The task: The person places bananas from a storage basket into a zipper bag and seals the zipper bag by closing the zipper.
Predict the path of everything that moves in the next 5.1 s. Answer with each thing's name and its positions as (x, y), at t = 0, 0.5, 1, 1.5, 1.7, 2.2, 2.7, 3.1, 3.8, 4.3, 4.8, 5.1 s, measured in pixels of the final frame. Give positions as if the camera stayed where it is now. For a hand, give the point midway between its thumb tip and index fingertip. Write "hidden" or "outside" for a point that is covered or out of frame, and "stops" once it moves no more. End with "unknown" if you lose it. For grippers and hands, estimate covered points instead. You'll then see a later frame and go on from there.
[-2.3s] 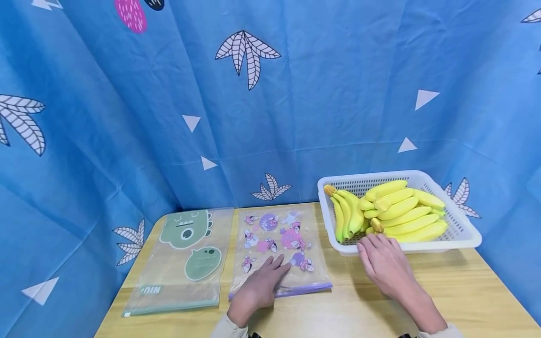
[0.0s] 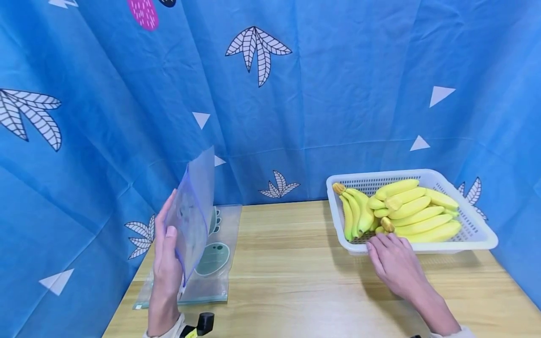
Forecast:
clear zipper bag with purple zip and cartoon print: (196, 218) (217, 234) (226, 220) (253, 225) (259, 226) (266, 232) (269, 231) (277, 228) (277, 232) (265, 230) (276, 229) (273, 229)
left hand: (167, 212) (196, 213) (202, 207) (247, 208) (257, 209) (255, 211) (252, 210) (260, 216) (260, 222) (238, 218) (256, 211) (248, 211)
right hand: (366, 247) (365, 246) (362, 245) (336, 232) (315, 228) (291, 253) (291, 246) (298, 238) (295, 242) (297, 241) (299, 231) (299, 238)

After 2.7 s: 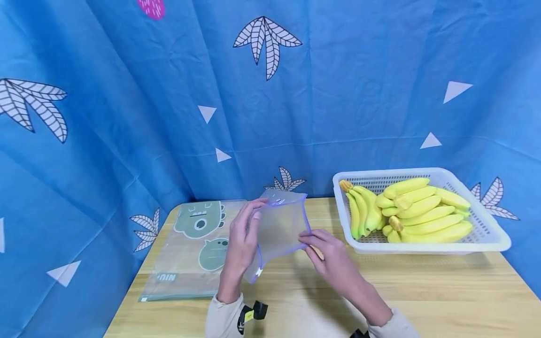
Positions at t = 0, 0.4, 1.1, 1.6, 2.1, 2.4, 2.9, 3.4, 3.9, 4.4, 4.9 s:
clear zipper bag with purple zip and cartoon print: (276, 229) (284, 226) (284, 230) (272, 228) (282, 227) (279, 227) (288, 224) (293, 217) (304, 220) (301, 215) (281, 215)
left hand: (259, 207) (267, 213) (267, 219) (245, 215) (263, 209) (254, 208) (268, 212) (267, 211) (284, 219) (270, 215) (246, 207)
right hand: (297, 245) (305, 237) (302, 241) (304, 239) (306, 229) (306, 236) (318, 227) (321, 220) (319, 220) (320, 225) (308, 241)

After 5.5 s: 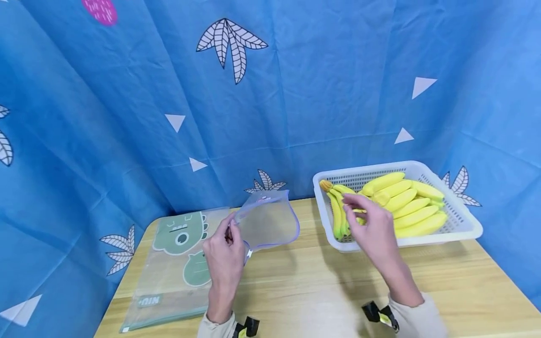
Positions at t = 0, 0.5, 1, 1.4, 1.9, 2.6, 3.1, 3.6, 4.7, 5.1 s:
small yellow banana bunch: (389, 189) (389, 189) (384, 189) (372, 185) (365, 188) (334, 216) (292, 236) (282, 243) (279, 235) (277, 238)
left hand: (230, 218) (234, 219) (234, 220) (233, 219) (237, 220) (236, 217) (240, 218) (243, 218) (253, 220) (258, 223)
right hand: (340, 204) (377, 193) (376, 197) (381, 190) (382, 192) (365, 204) (317, 222) (298, 234) (289, 245) (287, 242)

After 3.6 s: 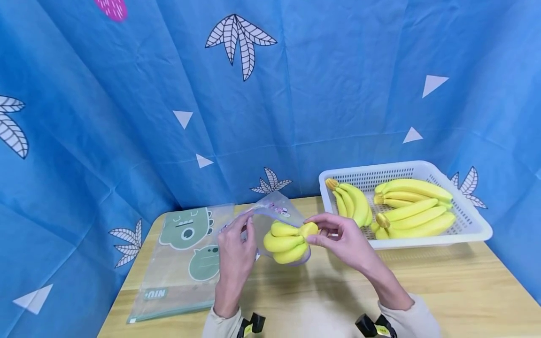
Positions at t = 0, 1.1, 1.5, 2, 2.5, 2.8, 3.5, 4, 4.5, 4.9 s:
clear zipper bag with purple zip and cartoon print: (272, 222) (274, 222) (273, 227) (266, 233) (264, 231) (262, 229) (260, 230) (260, 231) stops
small yellow banana bunch: (287, 241) (284, 234) (282, 236) (270, 237) (264, 228) (259, 221) (256, 219) (253, 224) stops
left hand: (249, 216) (259, 218) (264, 221) (261, 234) (254, 234) stops
right hand: (303, 233) (294, 243) (293, 241) (285, 247) (271, 245) (271, 240) (276, 252) (295, 246) (354, 211) (374, 220)

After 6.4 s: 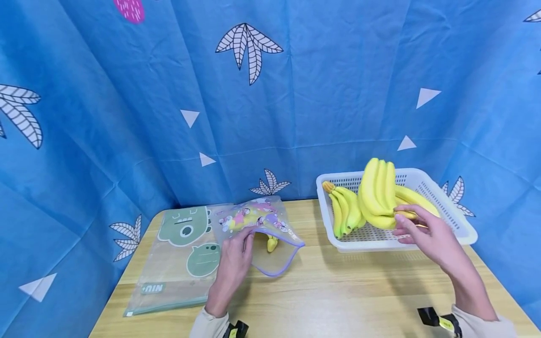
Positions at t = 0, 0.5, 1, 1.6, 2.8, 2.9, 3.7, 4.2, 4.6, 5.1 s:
large yellow banana bunch: (380, 196) (374, 198) (371, 211) (361, 220) (344, 224) (339, 240) (298, 292) (283, 281) (278, 270) (280, 257)
left hand: (251, 231) (251, 231) (251, 231) (251, 229) (250, 229) (250, 230) (239, 245) (238, 243) (235, 241) (243, 241)
right hand: (395, 214) (401, 214) (403, 211) (391, 210) (370, 219) (364, 223) (314, 267) (306, 271) (301, 261) (294, 253)

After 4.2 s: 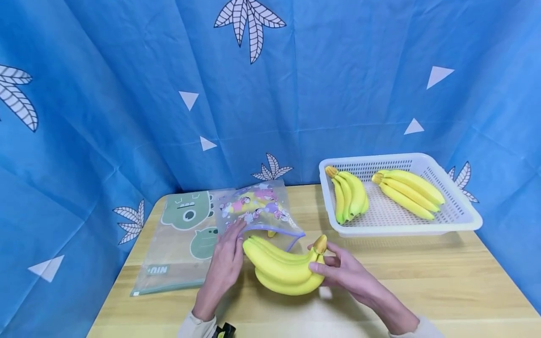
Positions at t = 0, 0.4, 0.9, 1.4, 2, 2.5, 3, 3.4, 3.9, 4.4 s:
large yellow banana bunch: (285, 267) (279, 256) (281, 244) (277, 229) (275, 230) (273, 227) (272, 222) (267, 214) (263, 207) (263, 207)
left hand: (239, 229) (237, 227) (244, 227) (246, 227) (250, 228) (251, 229) (251, 229) (248, 232) (239, 236) (226, 245)
right hand: (308, 257) (302, 247) (296, 240) (283, 237) (282, 242) (273, 245) (274, 245) (272, 236) (274, 229) (276, 225)

